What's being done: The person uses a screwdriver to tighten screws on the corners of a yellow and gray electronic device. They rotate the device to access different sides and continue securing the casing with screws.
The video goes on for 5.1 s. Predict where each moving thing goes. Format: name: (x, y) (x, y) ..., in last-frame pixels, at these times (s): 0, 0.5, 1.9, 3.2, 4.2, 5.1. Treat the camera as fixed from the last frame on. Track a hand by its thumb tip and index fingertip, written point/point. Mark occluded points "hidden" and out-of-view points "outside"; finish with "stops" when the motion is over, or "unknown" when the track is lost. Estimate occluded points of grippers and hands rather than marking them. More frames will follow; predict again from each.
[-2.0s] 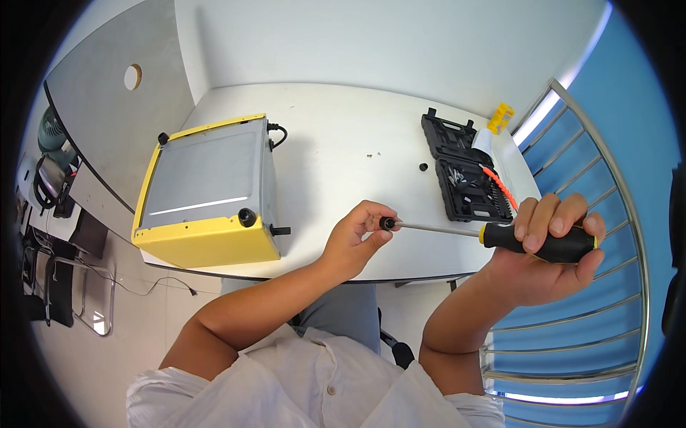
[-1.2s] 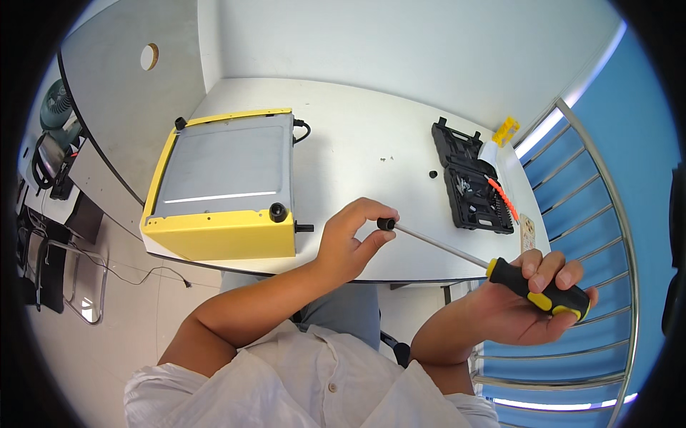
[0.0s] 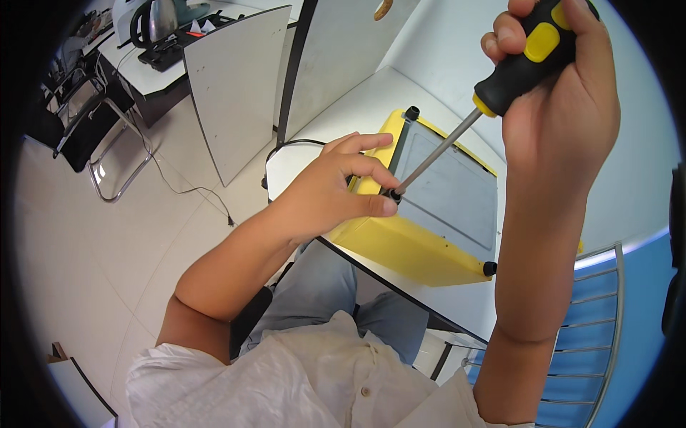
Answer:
black and yellow screwdriver: (493, 96) (479, 84) (487, 114) (567, 246) (572, 250) (577, 253)
black rubber foot: (392, 196) (393, 195) (382, 204) (443, 267) stops
left hand: (386, 214)/(390, 195) (387, 204)/(392, 194) (380, 207)/(398, 177) (439, 274)/(444, 262) stops

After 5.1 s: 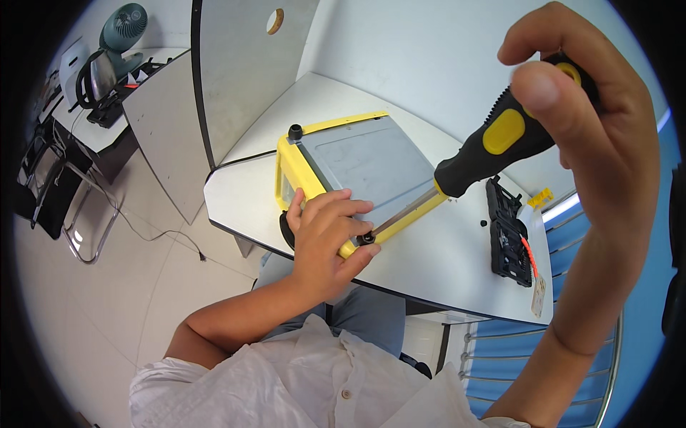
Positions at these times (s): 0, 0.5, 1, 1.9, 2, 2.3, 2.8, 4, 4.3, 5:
black and yellow screwdriver: (461, 171) (455, 165) (455, 173) (458, 160) (464, 159) (468, 154) (455, 157) (464, 157) (456, 164) (435, 161)
right hand: (565, 135)/(522, 19) (550, 135)/(512, 26) (551, 129)/(513, 26) (525, 122)/(498, 34) (520, 120)/(493, 31) (517, 107)/(488, 24) (510, 107)/(485, 29) (541, 65)/(511, 6) (576, 91)/(522, 16) (576, 102)/(531, 35)

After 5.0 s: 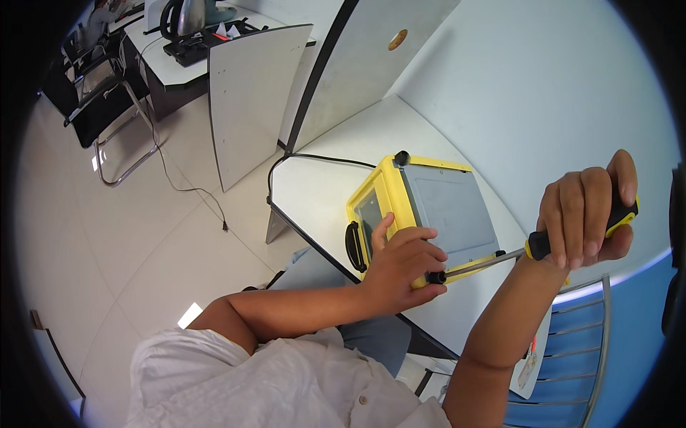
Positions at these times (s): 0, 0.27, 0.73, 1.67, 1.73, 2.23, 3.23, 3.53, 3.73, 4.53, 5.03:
black and yellow screwdriver: (538, 245) (539, 250) (538, 267) (547, 246) (551, 249) (544, 253) (549, 257) (542, 256) (552, 259) (550, 244) (546, 259)
left hand: (439, 288)/(438, 271) (443, 292)/(438, 273) (442, 295)/(435, 264) (438, 289)/(429, 262) (437, 287)/(429, 264) (431, 285)/(426, 264) (434, 290)/(432, 257) (436, 292)/(434, 256) (434, 287)/(432, 260) (434, 287)/(434, 265) (433, 287)/(437, 265)
right hand: (631, 239)/(626, 188) (649, 232)/(627, 142) (647, 260)/(657, 212) (631, 206)/(622, 165) (633, 223)/(629, 172) (643, 213)/(619, 149) (650, 232)/(639, 182) (659, 233)/(631, 149) (657, 235)/(639, 163) (624, 231)/(625, 163) (636, 267)/(637, 197)

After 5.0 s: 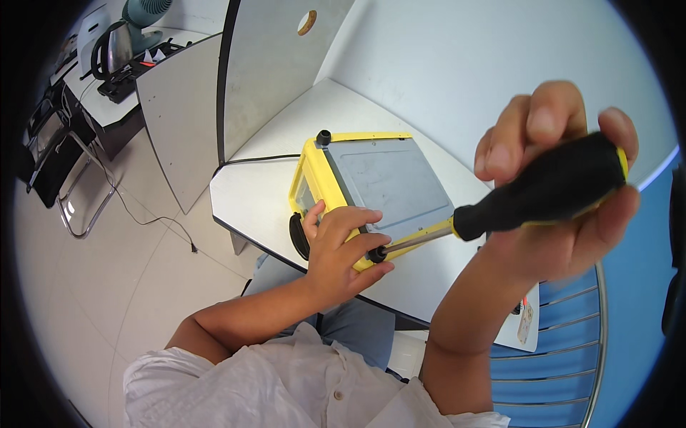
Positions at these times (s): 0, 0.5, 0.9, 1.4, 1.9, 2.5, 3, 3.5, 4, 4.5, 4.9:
black and yellow screwdriver: (478, 218) (485, 211) (474, 197) (479, 202) (492, 222) (474, 205) (479, 209) (502, 173) (476, 194) (488, 194) (495, 179)
black rubber foot: (376, 255) (373, 253) (376, 255) (375, 251) (379, 252) (374, 251) (375, 250) (382, 254) (394, 261) stops
left hand: (388, 265)/(384, 242) (387, 265)/(379, 241) (388, 263)/(382, 244) (387, 262)/(380, 239) (389, 265)/(383, 239) (386, 263)/(376, 235) (387, 265)/(377, 235) (518, 202)/(495, 135) (506, 143)/(506, 169) (529, 128)/(522, 150) (543, 179)/(507, 131)
right hand: (619, 207)/(599, 110) (619, 145)/(580, 81) (620, 166)/(577, 56) (619, 177)/(571, 58) (576, 225)/(553, 123) (524, 153)/(523, 104) (530, 175)/(547, 118) (531, 166)/(510, 89) (543, 166)/(525, 95) (560, 163)/(541, 105) (550, 168)/(531, 112)

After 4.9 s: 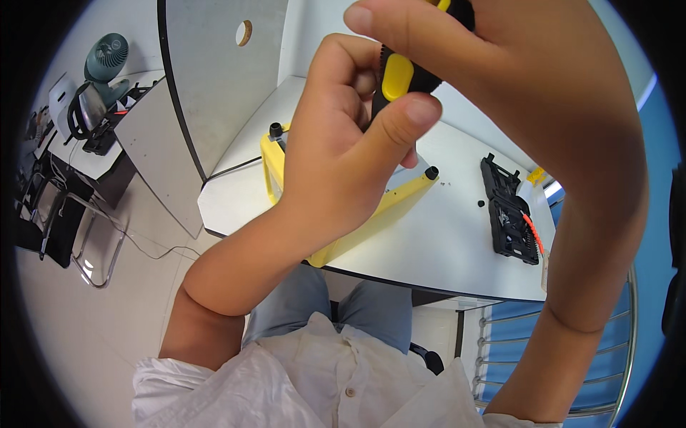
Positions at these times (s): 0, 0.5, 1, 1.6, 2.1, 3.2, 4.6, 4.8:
black and yellow screwdriver: (388, 105) (404, 127) (389, 131) (362, 140) (365, 140) (401, 155) (568, 158) (536, 209)
yellow and gray toaster oven: (370, 209) (370, 209) (370, 209) (370, 209) (370, 209) (370, 209) (293, 147) (317, 145)
black rubber foot: (343, 225) (343, 225) (343, 225) (344, 222) (340, 223) (351, 228) (351, 233) (350, 241)
left hand: (429, 79)/(411, 58) (385, 63)/(420, 77) (356, 90)/(427, 130) (356, 232)/(339, 213) (353, 230)/(337, 215) (371, 238)/(353, 208) (367, 245)/(349, 218) (363, 248)/(346, 226)
right hand: (430, 63)/(400, 22) (446, 56)/(409, 14) outside (420, 35)/outside outside (518, 51)/outside (639, 128)/(619, 85) (599, 171)/(589, 135)

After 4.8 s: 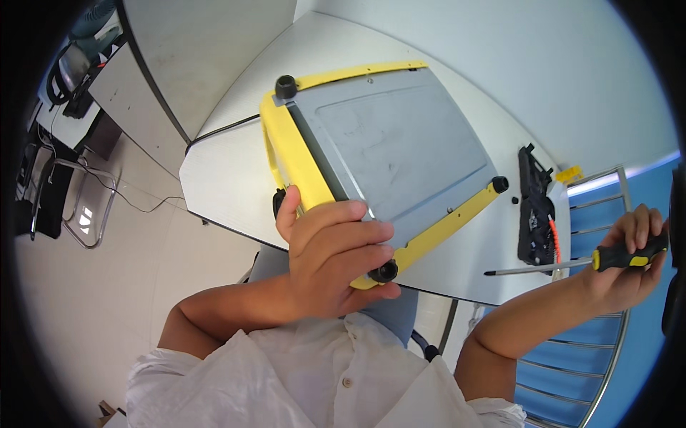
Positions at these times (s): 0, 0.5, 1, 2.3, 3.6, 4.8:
black and yellow screwdriver: (592, 260) (554, 275) (546, 273) (495, 232) (482, 292) (453, 303)
yellow and gray toaster oven: (381, 166) (383, 161) (380, 159) (335, 149) (399, 195) (383, 153)
black rubber foot: (384, 271) (383, 291) (264, 245) (244, 71) (288, 119) (316, 57)
left hand: (401, 285)/(381, 250) (401, 294)/(377, 262) (273, 268)/(273, 217) (210, 121)/(205, 97) (332, 198)/(268, 131) (306, 62)/(312, 68)
right hand: (660, 259)/(666, 215) (609, 259)/(613, 223) (597, 257)/(600, 224) (475, 209)/(455, 153) (484, 275)/(493, 215) (456, 275)/(483, 222)

